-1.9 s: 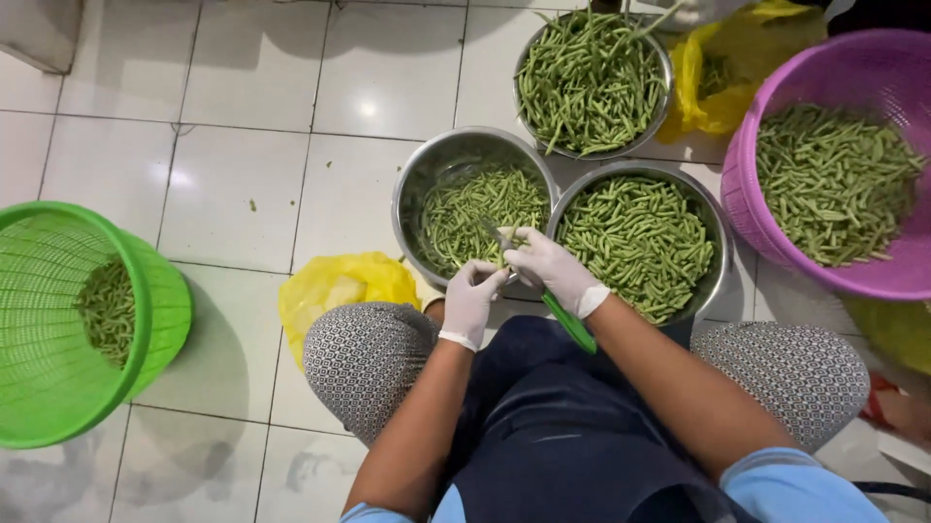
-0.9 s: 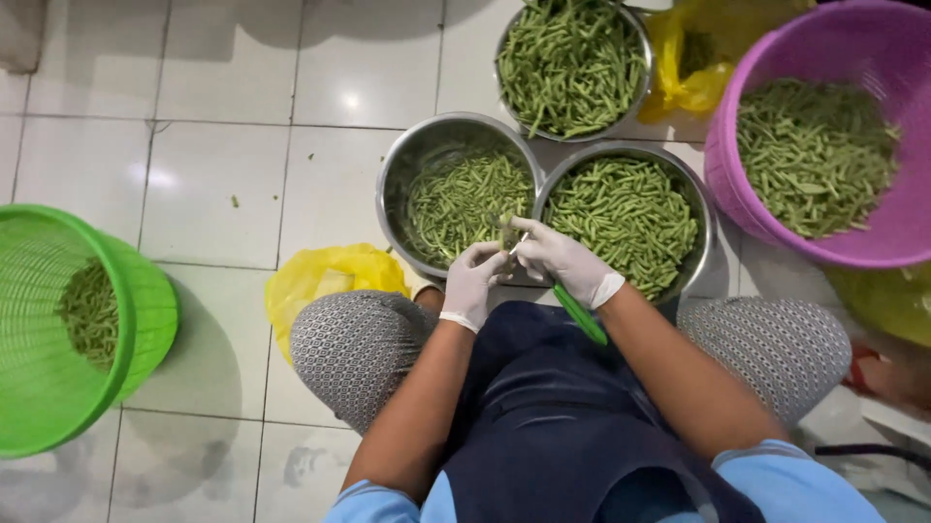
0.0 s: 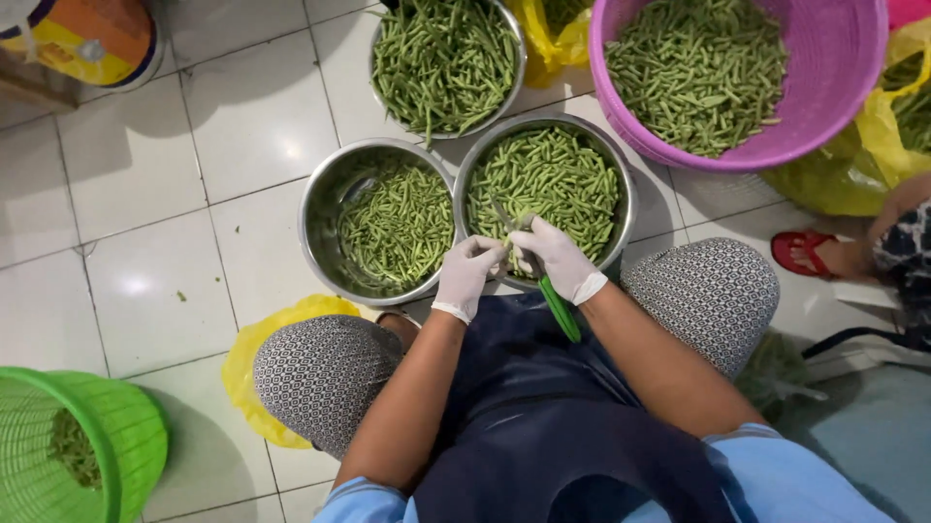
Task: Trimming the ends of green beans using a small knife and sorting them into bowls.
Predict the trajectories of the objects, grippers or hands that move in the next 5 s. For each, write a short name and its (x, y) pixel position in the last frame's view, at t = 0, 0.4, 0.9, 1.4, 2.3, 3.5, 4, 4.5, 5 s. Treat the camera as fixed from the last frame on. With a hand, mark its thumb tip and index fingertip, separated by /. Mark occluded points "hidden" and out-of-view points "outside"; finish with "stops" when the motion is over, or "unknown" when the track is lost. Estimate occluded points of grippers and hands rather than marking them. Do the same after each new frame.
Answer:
green-handled knife: (541, 278) (564, 282) (550, 276) (541, 281) (551, 273) (548, 259) (540, 262) (541, 272) (518, 264)
handful of long green beans: hidden hidden hidden hidden hidden (329, 384) (338, 371) (344, 370) (303, 394)
left hand: (507, 251)/(504, 247) (517, 239)/(515, 235) (510, 239)/(507, 236) (508, 239)/(506, 241) (515, 241)/(515, 239) (354, 382)/(364, 392) (368, 392)/(352, 371) (367, 388)/(344, 371) (308, 404)/(286, 397)
right hand: (509, 240)/(508, 227) (539, 223)/(525, 213) (519, 240)/(518, 214) (513, 249)/(518, 230) (535, 209)/(521, 246) (525, 218)/(518, 222) (511, 225)/(507, 230) (512, 234)/(505, 240) (487, 228)/(481, 231)

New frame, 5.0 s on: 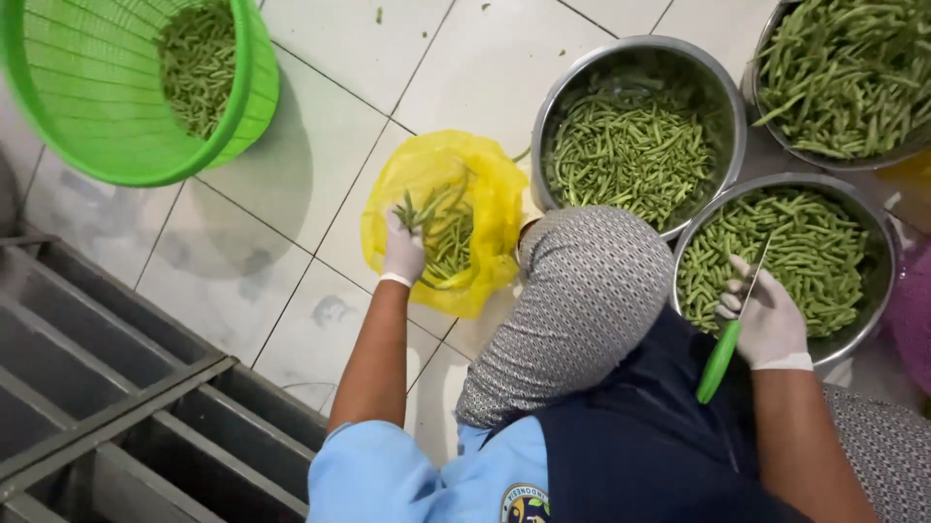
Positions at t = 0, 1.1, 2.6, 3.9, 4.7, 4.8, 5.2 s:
green-handled knife: (736, 320) (753, 316) (782, 244) (736, 297) (696, 306) (703, 299) (694, 302)
handful of long green beans: (419, 215) (647, 38) (712, 164) (653, 222) (639, 240) (625, 242) (609, 246)
left hand: (415, 226)/(402, 202) (688, 61)/(693, 31) (731, 200)/(733, 186) (662, 213)/(652, 209) (687, 257)/(674, 241) (658, 251)/(645, 241) (641, 245)/(630, 243)
right hand: (756, 268)/(728, 255) (740, 251)/(716, 213) (760, 216)/(763, 188) (725, 238)/(724, 223) (694, 231)/(685, 227) (716, 222)/(702, 212) (690, 235)/(697, 206)

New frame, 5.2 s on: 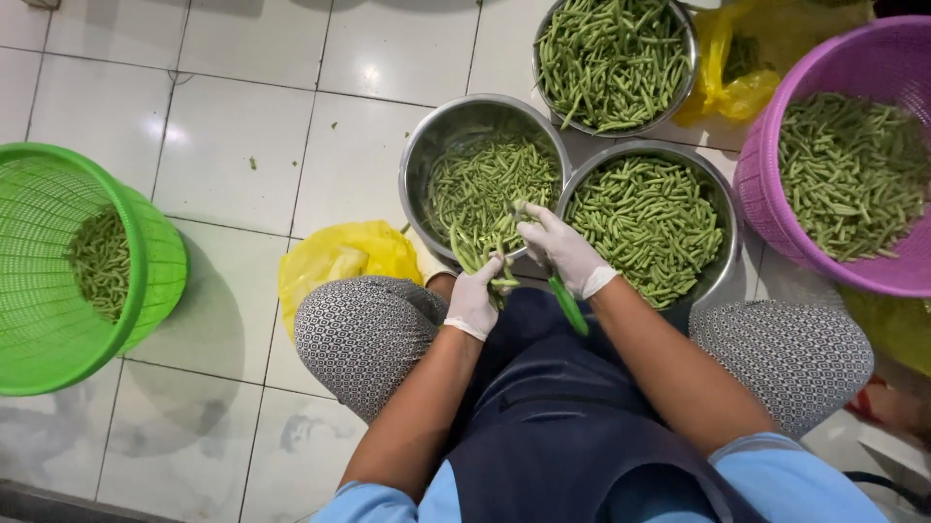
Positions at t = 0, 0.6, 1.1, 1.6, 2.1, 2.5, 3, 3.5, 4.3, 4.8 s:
green-handled knife: (554, 276) (535, 262) (540, 244) (565, 280) (626, 293) (649, 304) (617, 300) (572, 261) (606, 299) (633, 315)
handful of long green beans: (483, 263) (480, 271) (472, 272) (496, 267) (571, 259) (584, 265) (552, 251) (493, 252) (531, 259) (579, 259)
left hand: (505, 252)/(500, 254) (501, 256)/(495, 260) (490, 257)/(486, 260) (510, 249)/(509, 251) (605, 255)/(592, 250) (611, 266)/(597, 257) (581, 244)/(569, 238) (522, 239)/(510, 231) (564, 255)/(553, 248) (611, 269)/(595, 257)
right hand: (519, 227)/(520, 204) (497, 212)/(504, 221) (492, 192)/(503, 205) (536, 245)/(538, 215) (614, 250)/(619, 239) (666, 238)/(656, 253) (596, 256)/(607, 232) (539, 193)/(539, 183) (592, 242)/(587, 219) (621, 257)/(621, 254)

